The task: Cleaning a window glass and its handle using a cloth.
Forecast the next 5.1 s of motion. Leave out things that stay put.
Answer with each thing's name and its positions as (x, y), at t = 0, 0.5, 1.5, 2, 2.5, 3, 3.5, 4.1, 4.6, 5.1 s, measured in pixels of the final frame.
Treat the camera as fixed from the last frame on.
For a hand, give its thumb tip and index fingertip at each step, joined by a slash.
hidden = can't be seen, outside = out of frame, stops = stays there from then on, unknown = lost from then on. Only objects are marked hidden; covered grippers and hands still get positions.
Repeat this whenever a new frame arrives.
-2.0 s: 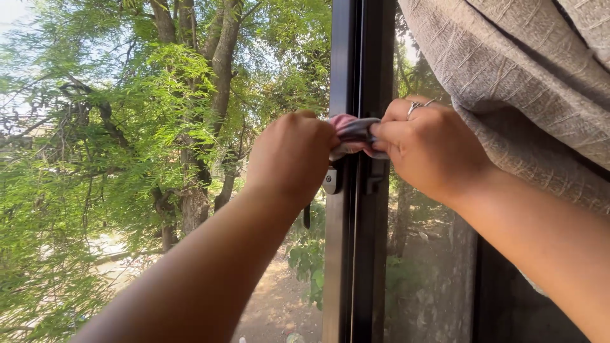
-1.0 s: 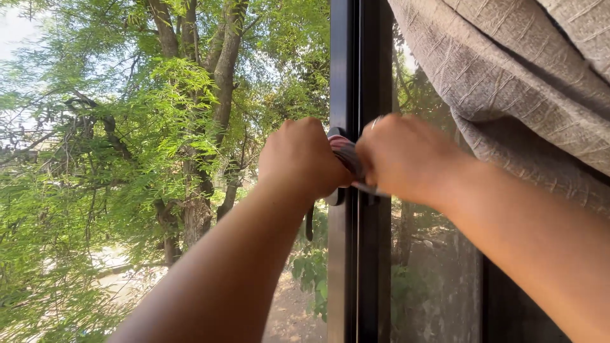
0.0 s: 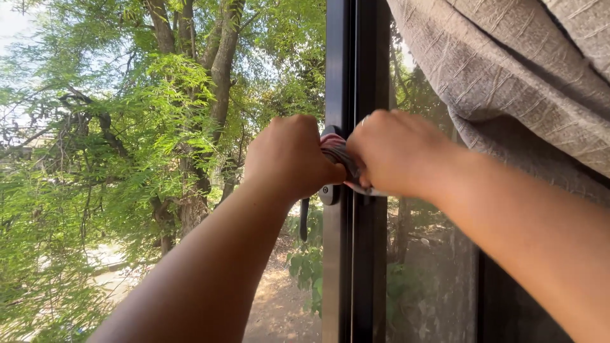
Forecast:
gray and pink cloth: (343, 159) (342, 159) (350, 131) (345, 149) (346, 156) (346, 155) (351, 158) (347, 146) (342, 152) (341, 154)
left hand: (347, 181)/(310, 157) (346, 182)/(307, 153) (349, 148)/(308, 147) (338, 168)/(311, 149) (347, 177)/(310, 148) (339, 177)/(311, 157) (339, 175)/(311, 157) (337, 158)/(308, 157) (333, 172)/(305, 157) (329, 168)/(308, 161)
right hand: (368, 172)/(368, 175) (364, 170)/(372, 167) (364, 120)/(367, 118) (362, 160)/(369, 150) (363, 175)/(365, 158) (368, 156)/(369, 149) (360, 174)/(372, 134) (362, 155)/(374, 126) (359, 146)/(365, 133) (365, 140)/(367, 131)

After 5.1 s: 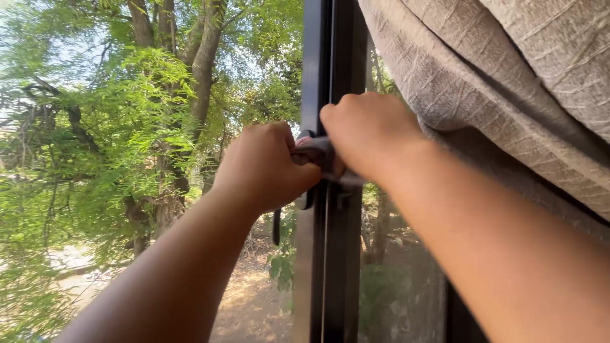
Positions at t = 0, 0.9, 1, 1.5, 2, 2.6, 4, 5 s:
gray and pink cloth: (320, 155) (328, 167) (327, 151) (327, 155) (329, 164) (324, 160) (325, 157) (311, 169)
left hand: (308, 168)/(288, 160) (315, 169)/(290, 157) (310, 154)/(291, 159) (314, 168)/(293, 159) (318, 174)/(294, 158) (309, 168)/(291, 155) (314, 157)/(289, 153) (276, 141)/(284, 139)
right hand: (344, 142)/(346, 133) (341, 191)/(350, 131) (348, 147)/(351, 133) (344, 156)/(352, 132) (344, 191)/(359, 129) (341, 183)/(353, 125) (339, 190)/(351, 124) (310, 165)/(302, 150)

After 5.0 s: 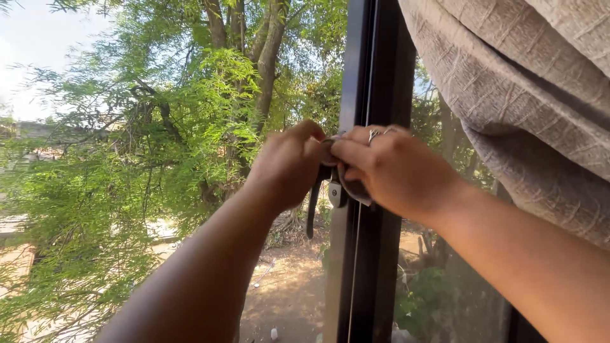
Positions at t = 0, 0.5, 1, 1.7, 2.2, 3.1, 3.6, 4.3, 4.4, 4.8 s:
gray and pink cloth: (347, 173) (323, 152) (329, 156) (332, 128) (327, 137) (338, 130) (346, 131) (324, 145) (329, 140) (330, 144)
black window lever handle: (313, 206) (313, 206) (313, 206) (305, 200) (301, 204) (294, 201) (291, 204) (283, 211) (297, 210) (297, 210)
left hand: (313, 145)/(323, 142) (321, 176)/(320, 114) (319, 180)/(318, 155) (319, 187)/(304, 170) (313, 188)/(311, 174) (311, 185)/(309, 176) (314, 184)/(306, 186) (315, 190)/(303, 188) (312, 188)/(303, 165) (339, 165)/(332, 121)
right hand: (345, 170)/(337, 155) (346, 160)/(345, 157) (344, 149)/(319, 138) (349, 117)/(325, 107) (343, 152)/(344, 150) (343, 139)/(347, 137) (355, 147)/(356, 147) (349, 156)/(319, 127) (345, 169)/(329, 124) (327, 203)/(332, 112)

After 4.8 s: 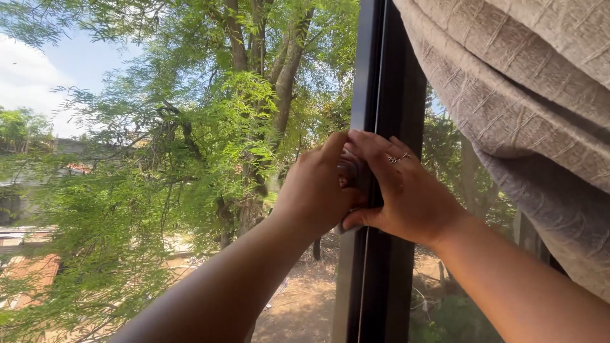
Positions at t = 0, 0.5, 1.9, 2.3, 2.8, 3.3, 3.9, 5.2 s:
gray and pink cloth: (349, 170) hidden (333, 195) (333, 199) (321, 213) (316, 211) (325, 211) (318, 193)
left hand: (358, 190)/(351, 147) (329, 195)/(328, 190) (332, 178)/(322, 184) (323, 183)/(323, 188) (325, 218)/(317, 193) (321, 206)/(316, 192) (334, 208)/(316, 202) (324, 189)/(326, 182)
right hand: (345, 228)/(352, 139) (343, 225)/(346, 141) (344, 221)/(350, 148) (345, 219)/(351, 147) (345, 219)/(346, 152) (342, 222)/(346, 155) (346, 220)/(350, 156) (325, 256)/(343, 160)

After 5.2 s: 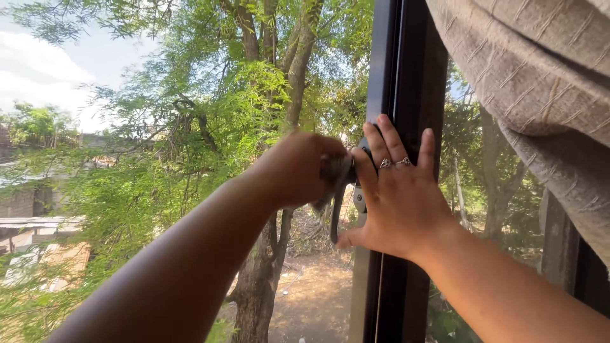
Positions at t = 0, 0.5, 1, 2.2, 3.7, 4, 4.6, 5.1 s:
gray and pink cloth: (332, 179) (339, 189) (338, 185) (341, 162) (363, 116) (353, 150) stops
black window lever handle: (337, 208) (342, 215) (352, 211) (362, 133) hidden (346, 114) stops
left hand: (338, 175)/(340, 167) (349, 195)/(338, 179) (343, 186)/(349, 164) (330, 154)/(314, 133) (355, 102)/(355, 92) (351, 150)/(338, 139) (358, 165)/(340, 135) (354, 163)/(339, 140)
right hand: (339, 241)/(357, 145) (334, 243)/(366, 144) (351, 244)/(362, 147) (369, 118)/(367, 102) (383, 115)/(374, 104) (376, 111)/(370, 99) (377, 119)/(366, 113) (373, 122)/(363, 115)

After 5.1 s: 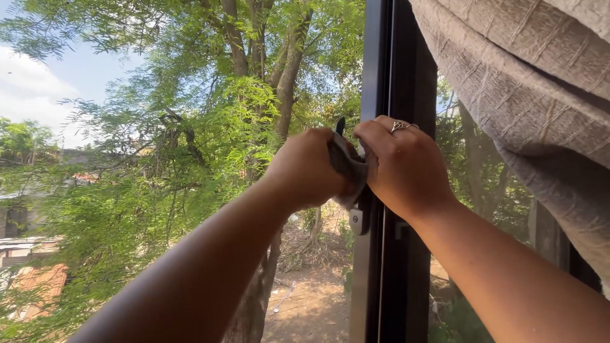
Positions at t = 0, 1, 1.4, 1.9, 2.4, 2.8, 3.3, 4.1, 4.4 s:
gray and pink cloth: (348, 169) (345, 159) (346, 160) (345, 159) (338, 172) (352, 159) (349, 173) (354, 157) (357, 186)
left hand: (351, 181)/(335, 158) (338, 155)/(333, 152) (340, 151)/(335, 147) (347, 167)/(337, 157) (340, 206)/(337, 169) (342, 173)/(337, 160) (344, 160)/(346, 158) (349, 152)/(346, 159) (343, 165)/(346, 167)
right hand: (369, 141)/(358, 134) (370, 154)/(363, 149) (373, 157)/(359, 146) (383, 150)/(363, 138) (347, 180)/(351, 149) (377, 154)/(376, 140) (356, 156)/(360, 140) (348, 130)/(362, 126) (352, 168)/(362, 146)

